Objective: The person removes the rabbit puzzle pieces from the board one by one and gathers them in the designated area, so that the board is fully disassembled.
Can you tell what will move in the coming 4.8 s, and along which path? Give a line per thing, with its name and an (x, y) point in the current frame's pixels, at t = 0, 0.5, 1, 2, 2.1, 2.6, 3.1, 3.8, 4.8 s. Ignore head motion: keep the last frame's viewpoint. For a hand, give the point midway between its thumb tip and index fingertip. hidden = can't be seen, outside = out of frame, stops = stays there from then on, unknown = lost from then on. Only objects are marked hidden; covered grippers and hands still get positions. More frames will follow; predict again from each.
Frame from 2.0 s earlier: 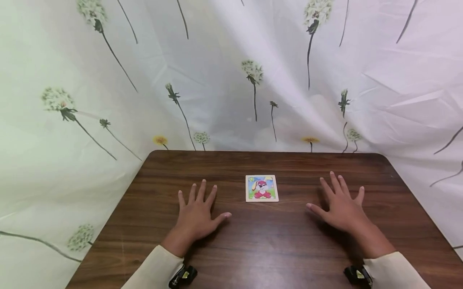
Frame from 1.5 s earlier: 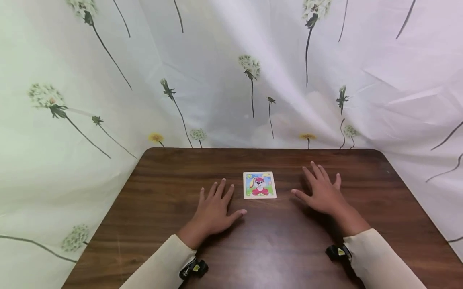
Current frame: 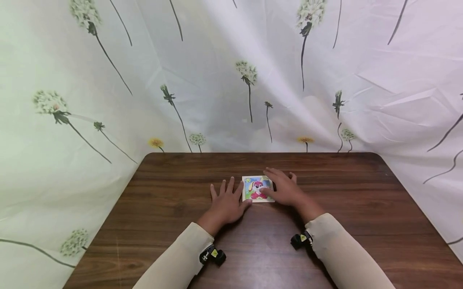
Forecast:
left hand: (238, 190) (236, 190) (236, 190) (242, 196) (244, 198) (248, 204) stops
right hand: (253, 179) (249, 184) (250, 183) (244, 180) (244, 179) (240, 178) (238, 181) stops

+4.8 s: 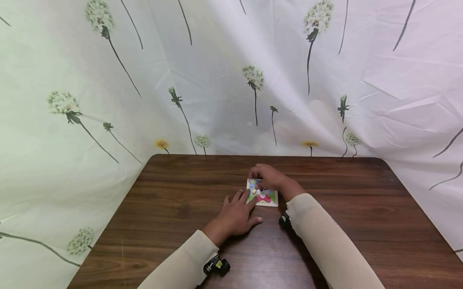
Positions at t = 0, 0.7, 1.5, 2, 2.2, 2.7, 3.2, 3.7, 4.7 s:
green and blue corner puzzle piece: (253, 184) (254, 182) (272, 182) (283, 183) (285, 184) (286, 186) (286, 188) stops
right hand: (243, 184) (245, 178) (262, 178) (273, 178) (274, 179) (277, 181) (275, 181) (274, 186) (265, 179)

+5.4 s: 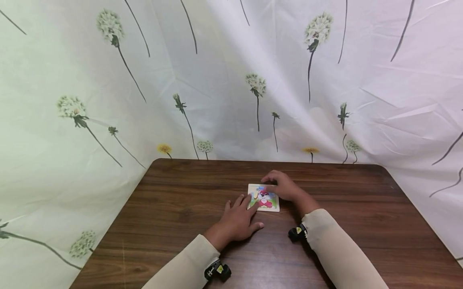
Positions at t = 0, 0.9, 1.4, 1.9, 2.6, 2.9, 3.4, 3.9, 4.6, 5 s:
blue and pink edge puzzle piece: (262, 189) (262, 189) (262, 189) (262, 188) (262, 188) (262, 188) (263, 188) (264, 188) (266, 187) (273, 184)

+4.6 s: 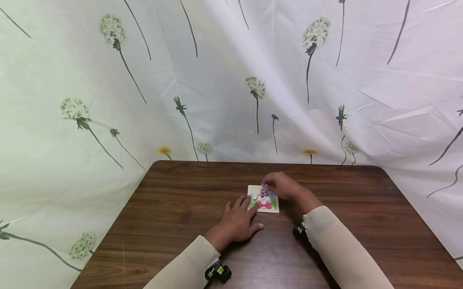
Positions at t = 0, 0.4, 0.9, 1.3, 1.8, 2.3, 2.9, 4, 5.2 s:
blue and pink edge puzzle piece: (265, 188) (272, 185) (282, 188) (290, 189) (297, 191) (297, 192) stops
right hand: (255, 188) (260, 185) (272, 188) (280, 188) (286, 189) (287, 190) (286, 189) (278, 187) (263, 190)

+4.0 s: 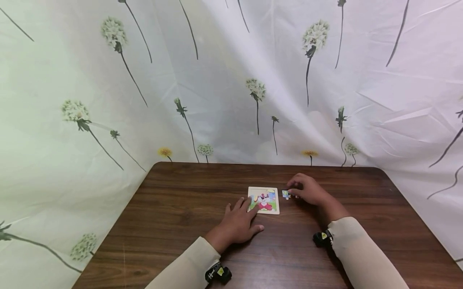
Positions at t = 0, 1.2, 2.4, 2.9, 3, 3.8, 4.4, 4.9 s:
yellow and blue corner puzzle piece: (271, 193) (271, 193) (271, 193) (271, 191) (271, 192) (275, 191) (289, 189) (302, 188)
right hand: (279, 189) (263, 191) (259, 193) (259, 192) (259, 192) (263, 191) (278, 189) (291, 188)

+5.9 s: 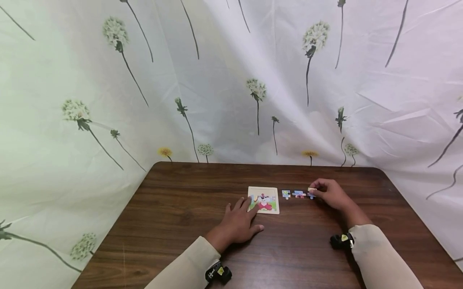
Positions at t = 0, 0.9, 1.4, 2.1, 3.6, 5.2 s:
right hand: (300, 191) (300, 191) (300, 193) (300, 187) (262, 185) (247, 198)

